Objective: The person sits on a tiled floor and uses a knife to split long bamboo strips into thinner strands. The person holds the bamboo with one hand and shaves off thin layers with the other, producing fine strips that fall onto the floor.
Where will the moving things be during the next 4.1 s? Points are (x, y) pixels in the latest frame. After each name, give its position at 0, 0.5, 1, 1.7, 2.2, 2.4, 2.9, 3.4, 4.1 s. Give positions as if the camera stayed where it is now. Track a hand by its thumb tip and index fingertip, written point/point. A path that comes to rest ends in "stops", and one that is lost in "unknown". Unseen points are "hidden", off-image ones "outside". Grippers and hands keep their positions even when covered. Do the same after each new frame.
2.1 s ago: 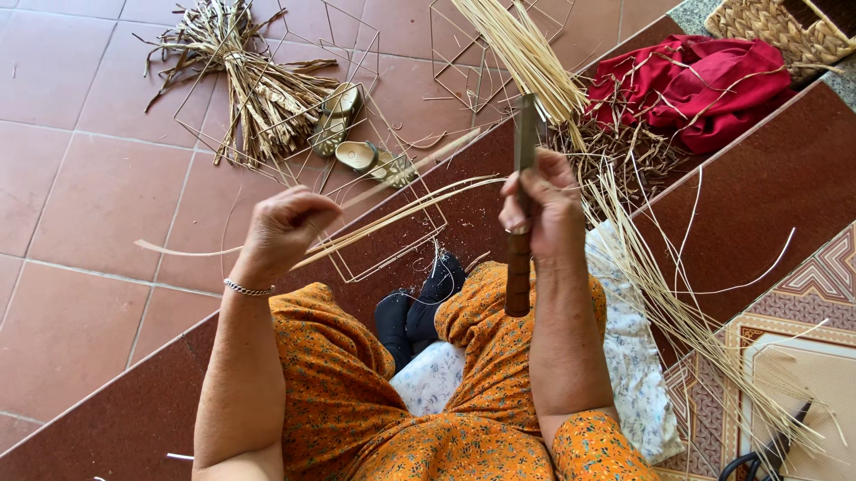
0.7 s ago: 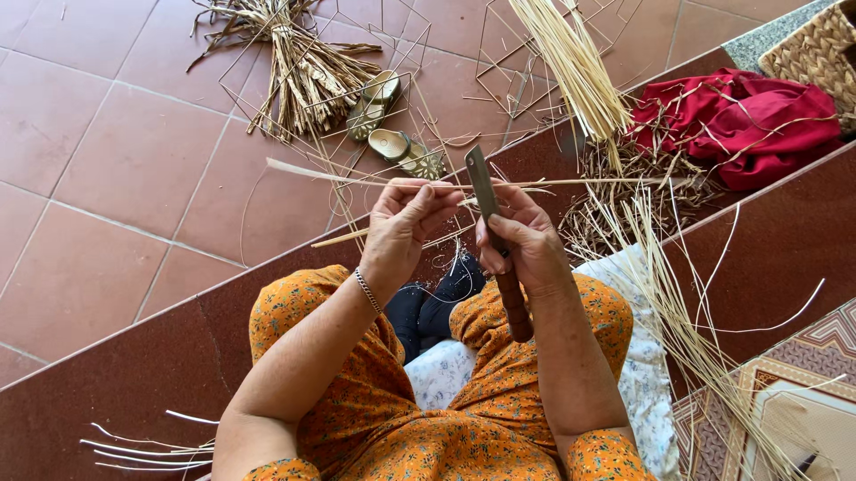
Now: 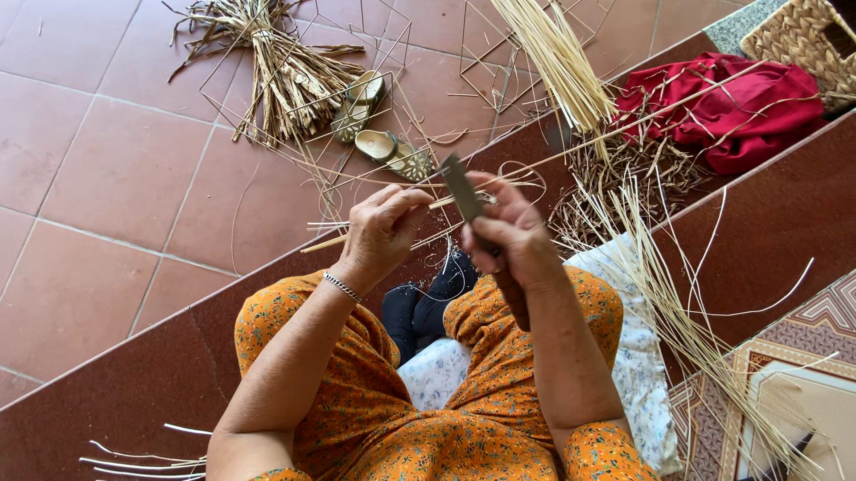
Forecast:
knife with wooden handle: (487, 243) (483, 241) (510, 227) (529, 216) (483, 235) (503, 227) (484, 233) (533, 215) (470, 245)
thin bamboo strip: (542, 162) (512, 176) (490, 188) (393, 196) (410, 216) (393, 218) (386, 219) (354, 215) (404, 218)
left hand: (424, 206)/(427, 197) (422, 216)/(423, 209) (394, 215)/(395, 210) (351, 214)/(354, 204) (402, 225)/(407, 218) (377, 225)/(383, 219) (388, 225)/(394, 217) (355, 219)/(361, 211) (415, 216)/(417, 210)
right hand: (475, 222)/(468, 183) (473, 214)/(473, 193) (502, 199)/(505, 179) (523, 185)/(529, 168) (472, 209)/(475, 192) (495, 197)/(500, 182) (473, 207)/(474, 191) (534, 185)/(532, 174) (453, 219)/(443, 192)

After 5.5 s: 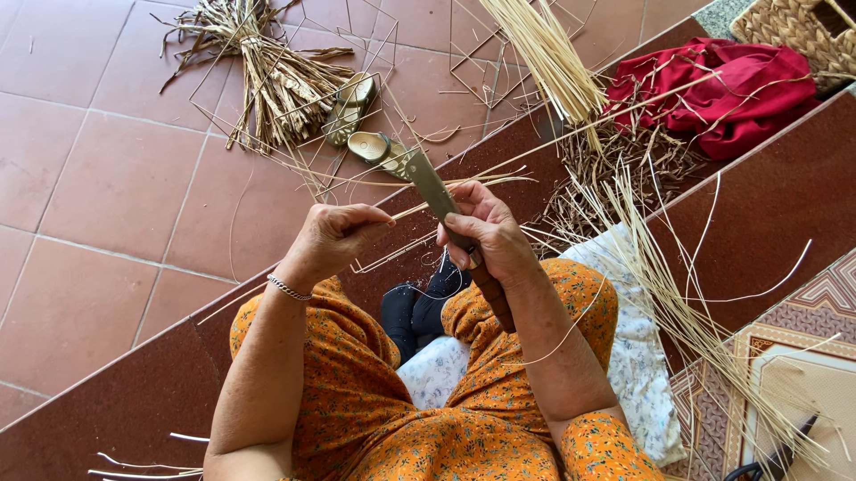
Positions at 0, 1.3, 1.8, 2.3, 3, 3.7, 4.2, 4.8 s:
knife with wooden handle: (461, 242) (472, 235) (507, 219) (543, 204) (494, 239) (485, 227) (468, 242) (481, 230)
thin bamboo strip: (455, 190) (298, 281) (264, 283) (291, 164) (222, 126) (530, 157) (522, 131) (513, 153)
left hand: (382, 230)/(390, 221) (384, 231)/(388, 225) (357, 240)/(361, 234) (309, 172)/(307, 168) (186, 137)/(177, 135) (406, 208)/(409, 205) (408, 211)/(407, 209) (401, 217)/(399, 211)
right hand: (448, 214)/(446, 196) (457, 204)/(459, 188) (500, 187)/(504, 168) (556, 166)/(551, 140) (486, 220)/(468, 186) (475, 196)/(470, 164) (450, 214)/(444, 184) (472, 199)/(473, 177)

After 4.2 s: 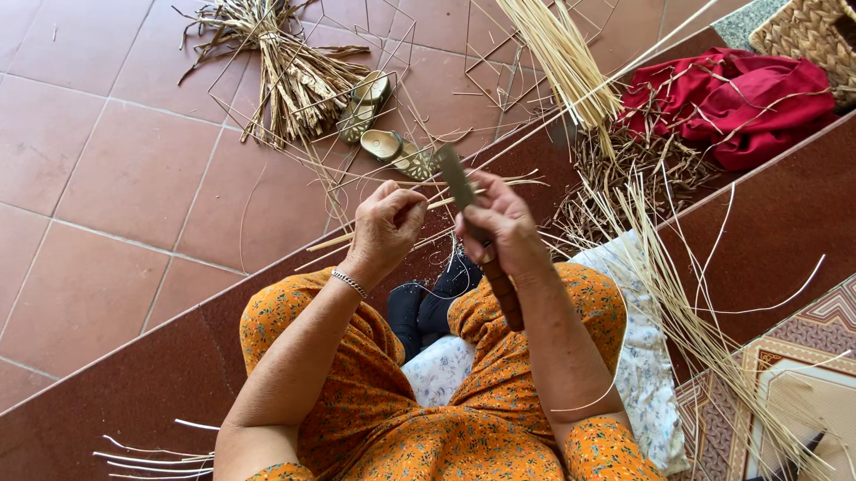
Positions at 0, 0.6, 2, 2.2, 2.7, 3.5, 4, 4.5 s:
knife with wooden handle: (481, 238) (495, 227) (511, 219) (465, 242) (489, 231) (491, 230) (520, 215) (461, 243)
thin bamboo strip: (542, 128) (532, 150) (490, 176) (428, 206) (382, 218) (321, 251) (285, 249) (331, 249)
left hand: (422, 205)/(421, 202) (416, 211)/(414, 205) (380, 211)/(383, 205) (414, 215)/(413, 207) (393, 221)/(394, 218) (399, 221)/(401, 218) (376, 221)/(376, 218) (409, 212)/(410, 206)
right hand: (465, 209)/(461, 179) (488, 195)/(490, 173) (504, 184)/(502, 175) (453, 208)/(453, 202) (480, 197)/(480, 188) (480, 195)/(484, 189) (519, 179)/(517, 171) (446, 214)/(440, 198)

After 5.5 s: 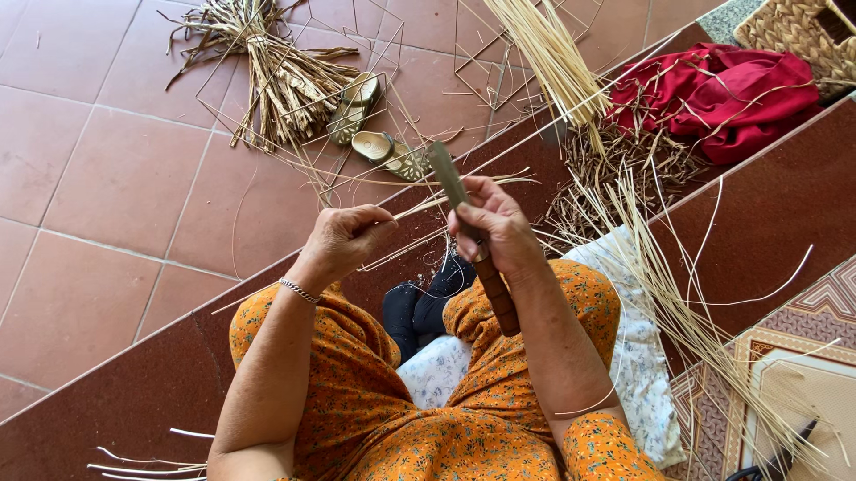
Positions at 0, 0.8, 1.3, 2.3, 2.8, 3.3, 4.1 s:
knife with wooden handle: (473, 239) (474, 240) (463, 244) (487, 229) (461, 242) (504, 220) (454, 235)
thin bamboo strip: (455, 186) (438, 201) (431, 204) (402, 212) (376, 226) (355, 226) (385, 166)
left hand: (391, 228)/(394, 223) (394, 232)/(400, 225) (391, 230)/(400, 222) (366, 230)/(372, 224) (379, 231)/(382, 224) (357, 229)/(359, 225) (424, 174)/(434, 179)
right hand: (459, 204)/(455, 189) (460, 207)/(459, 194) (449, 215)/(447, 199) (477, 197)/(479, 184) (450, 210)/(453, 199) (501, 185)/(502, 174) (459, 198)/(460, 185)

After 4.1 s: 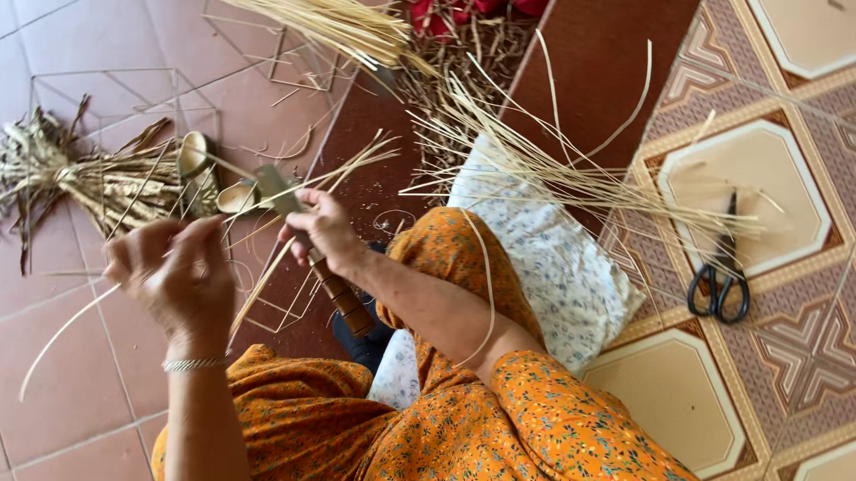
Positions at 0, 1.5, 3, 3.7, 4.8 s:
knife with wooden handle: (314, 250) (308, 254) (377, 188) (361, 207) (284, 275)
flat bamboo strip: (301, 186) (301, 186) (301, 186) (290, 220) (308, 157)
left hand: (211, 233)/(220, 234) (470, 189)/(472, 193) (272, 245)/(271, 238) (260, 242)/(264, 240) (221, 301)/(219, 291)
right hand: (289, 217)/(287, 201) (292, 238)/(288, 211) (369, 153)/(357, 133) (344, 171)/(328, 152) (247, 257)/(235, 239)

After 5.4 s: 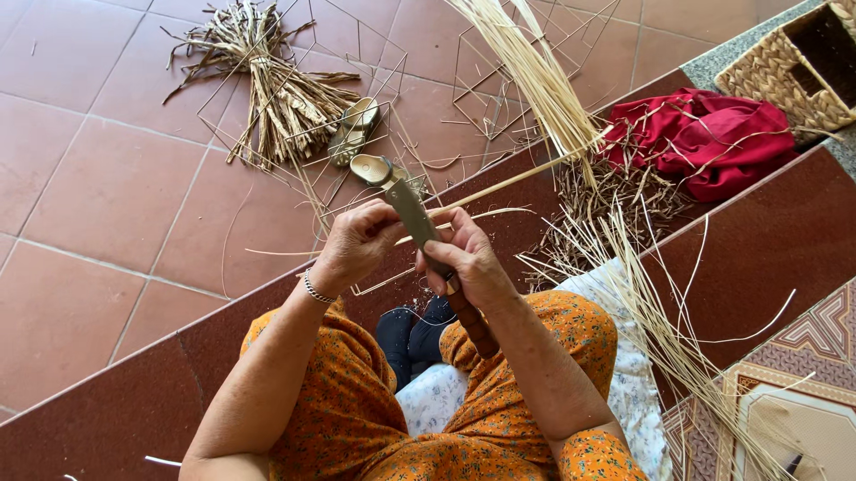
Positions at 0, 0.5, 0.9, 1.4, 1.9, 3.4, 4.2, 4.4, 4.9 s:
knife with wooden handle: (441, 269) (472, 249) (498, 235) (445, 263) (506, 230) (458, 284) stops
flat bamboo strip: (475, 196) (450, 207) (407, 214) (385, 231) (362, 230) (297, 241) (316, 233) stops
left hand: (408, 227)/(408, 219) (390, 237)/(390, 235) (359, 240)/(361, 237) (393, 236)/(396, 233) (365, 234)/(371, 230) (401, 233)/(402, 221) (406, 252)/(408, 240) (405, 255)/(407, 243) (404, 261)/(404, 250)
right hand: (429, 242)/(430, 221) (460, 222)/(464, 205) (494, 206)/(498, 185) (434, 239)/(434, 222) (511, 190)/(508, 173) (458, 232)/(419, 233) (456, 263)/(419, 239) (460, 266)/(425, 259) (460, 276)/(427, 268)

